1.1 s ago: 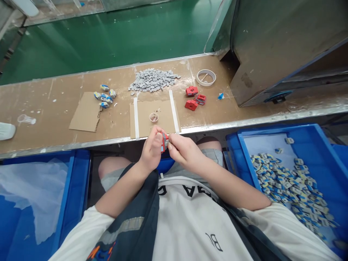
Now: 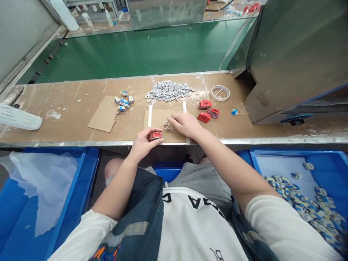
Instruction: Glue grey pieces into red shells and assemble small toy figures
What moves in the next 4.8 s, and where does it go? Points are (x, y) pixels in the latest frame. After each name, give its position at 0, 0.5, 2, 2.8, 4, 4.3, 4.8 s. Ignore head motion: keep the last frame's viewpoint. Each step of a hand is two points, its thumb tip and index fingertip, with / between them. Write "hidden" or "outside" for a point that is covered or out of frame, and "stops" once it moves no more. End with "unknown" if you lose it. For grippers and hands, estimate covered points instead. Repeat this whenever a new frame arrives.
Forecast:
thin glue swab: (169, 122) (169, 122) (163, 134) (172, 122) (171, 121) (167, 127) (164, 129)
right hand: (168, 119)/(175, 127) (171, 118)/(181, 124) (163, 130)/(170, 137) (172, 120)/(181, 129) (171, 118)/(180, 126) (169, 121)/(175, 132) (166, 123)/(175, 132)

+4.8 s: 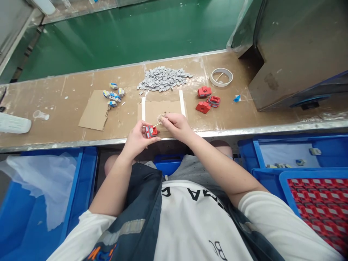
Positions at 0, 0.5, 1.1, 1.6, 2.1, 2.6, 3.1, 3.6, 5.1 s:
red toy shell with blue windows: (150, 131) (150, 131) (151, 131) (150, 131) (150, 131) (149, 132) (145, 131) (133, 133) hidden
thin glue swab: (158, 125) (159, 126) (160, 129) (160, 128) (158, 125) (164, 116) stops
left hand: (162, 139)/(150, 129) (162, 139)/(150, 129) (162, 139)/(150, 129) (162, 139)/(150, 129) (163, 139)/(150, 129) (160, 138)/(149, 129) (159, 136)/(146, 126) (142, 134)/(132, 126) unknown
right hand: (160, 118)/(170, 127) (161, 119)/(172, 128) (161, 123)/(171, 130) (161, 121)/(172, 129) (163, 117)/(172, 127) (167, 95)/(174, 100) (171, 86)/(169, 88) (245, 106)/(257, 96) outside

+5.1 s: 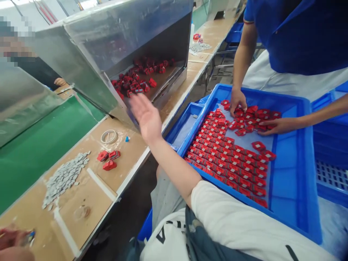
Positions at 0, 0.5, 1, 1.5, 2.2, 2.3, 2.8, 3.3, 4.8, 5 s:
red toy shell with blue windows: hidden (67, 237) (88, 208) (118, 172) (119, 172) (119, 173) (121, 172) (119, 173) (110, 198) (111, 199)
blue and yellow toy head: hidden (101, 217) (130, 162) (138, 144) (129, 152) (128, 154) (126, 160) (123, 164) (108, 187) (110, 190)
right hand: (147, 110)/(139, 104) (99, 231)/(104, 211) (124, 166)/(125, 165) (135, 153)/(133, 145) (128, 152)/(127, 150) (129, 152)/(126, 151) (124, 163)/(123, 157) (121, 170)/(121, 161) (105, 193)/(109, 186) (107, 201)/(114, 189)

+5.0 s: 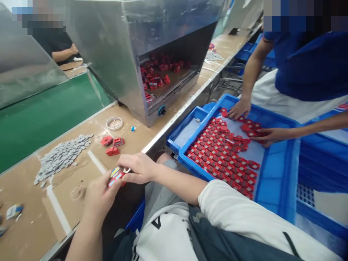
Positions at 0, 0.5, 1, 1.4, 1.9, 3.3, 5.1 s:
red toy shell with blue windows: (116, 181) (120, 182) (111, 211) (111, 214) (117, 205) (99, 248) (97, 220)
blue and yellow toy head: (116, 172) (115, 174) (103, 199) (105, 203) (115, 192) (90, 234) (94, 210)
left hand: (122, 174)/(118, 183) (118, 188)/(115, 185) (124, 221)/(98, 213) (121, 224)/(99, 214) (122, 209)/(117, 181) outside/(84, 251) unknown
right hand: (114, 180)/(120, 172) (113, 195)/(125, 177) (111, 226)/(121, 195) (113, 228)/(122, 198) (115, 214)/(128, 191) outside/(115, 221) (86, 242)/(108, 205)

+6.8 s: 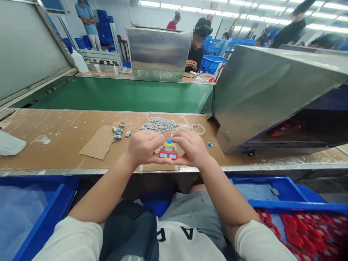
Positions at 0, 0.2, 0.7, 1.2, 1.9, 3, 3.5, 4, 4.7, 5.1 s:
red toy shell with blue windows: (169, 153) (153, 127) (160, 98) (163, 97) (191, 103) stops
thin glue swab: (161, 154) (161, 154) (161, 154) (161, 154) (161, 154) (161, 152) (164, 152) (165, 154) (163, 141) (163, 141)
blue and yellow toy head: (169, 144) (151, 119) (159, 95) (162, 94) (191, 101) stops
red toy shell: (189, 136) (189, 136) (189, 136) (189, 136) (189, 136) (157, 126) (149, 134) (154, 137) (156, 139) (157, 139)
left hand: (172, 162)/(161, 146) (163, 137)/(156, 125) (160, 131)/(160, 129) (164, 132)/(158, 134) (138, 129)/(136, 128) (158, 126)/(160, 120) (149, 126)/(153, 130) (161, 140)/(159, 135) (162, 142)/(160, 138) (161, 142)/(161, 138)
right hand: (165, 163)/(170, 145) (161, 136)/(160, 131) (160, 101)/(163, 101) (165, 99)/(167, 95) (170, 143)/(174, 149) (160, 152)/(163, 157) (164, 153)/(170, 158) (166, 153)/(173, 158) (165, 138)/(171, 146) (164, 138)/(170, 146)

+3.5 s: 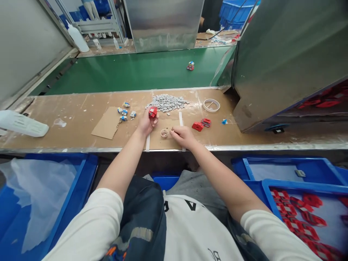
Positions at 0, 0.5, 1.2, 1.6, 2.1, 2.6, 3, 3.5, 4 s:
thin glue swab: (169, 131) (170, 133) (168, 119) (168, 119) (166, 131) stops
red toy shell: (153, 112) (159, 116) (162, 118) (162, 119) (157, 114) (155, 111) (155, 111) (159, 114) (159, 113)
small grey plastic piece: hidden hidden hidden hidden hidden (169, 113) (166, 113) (161, 114) (163, 112)
left hand: (152, 103)/(158, 108) (166, 119)/(165, 114) (168, 121)/(166, 117) (167, 122)/(167, 117) (163, 117)/(161, 112) (160, 114)/(155, 108) (161, 114)/(157, 107) (161, 118)/(161, 110) (163, 117)/(160, 110)
right hand: (170, 132)/(176, 137) (171, 132)/(179, 137) (171, 116)/(177, 124) (169, 117)/(177, 125) (166, 128)/(175, 135) (169, 114)/(170, 115) (164, 112)/(168, 115) (161, 116)/(165, 119) (163, 113)/(168, 119)

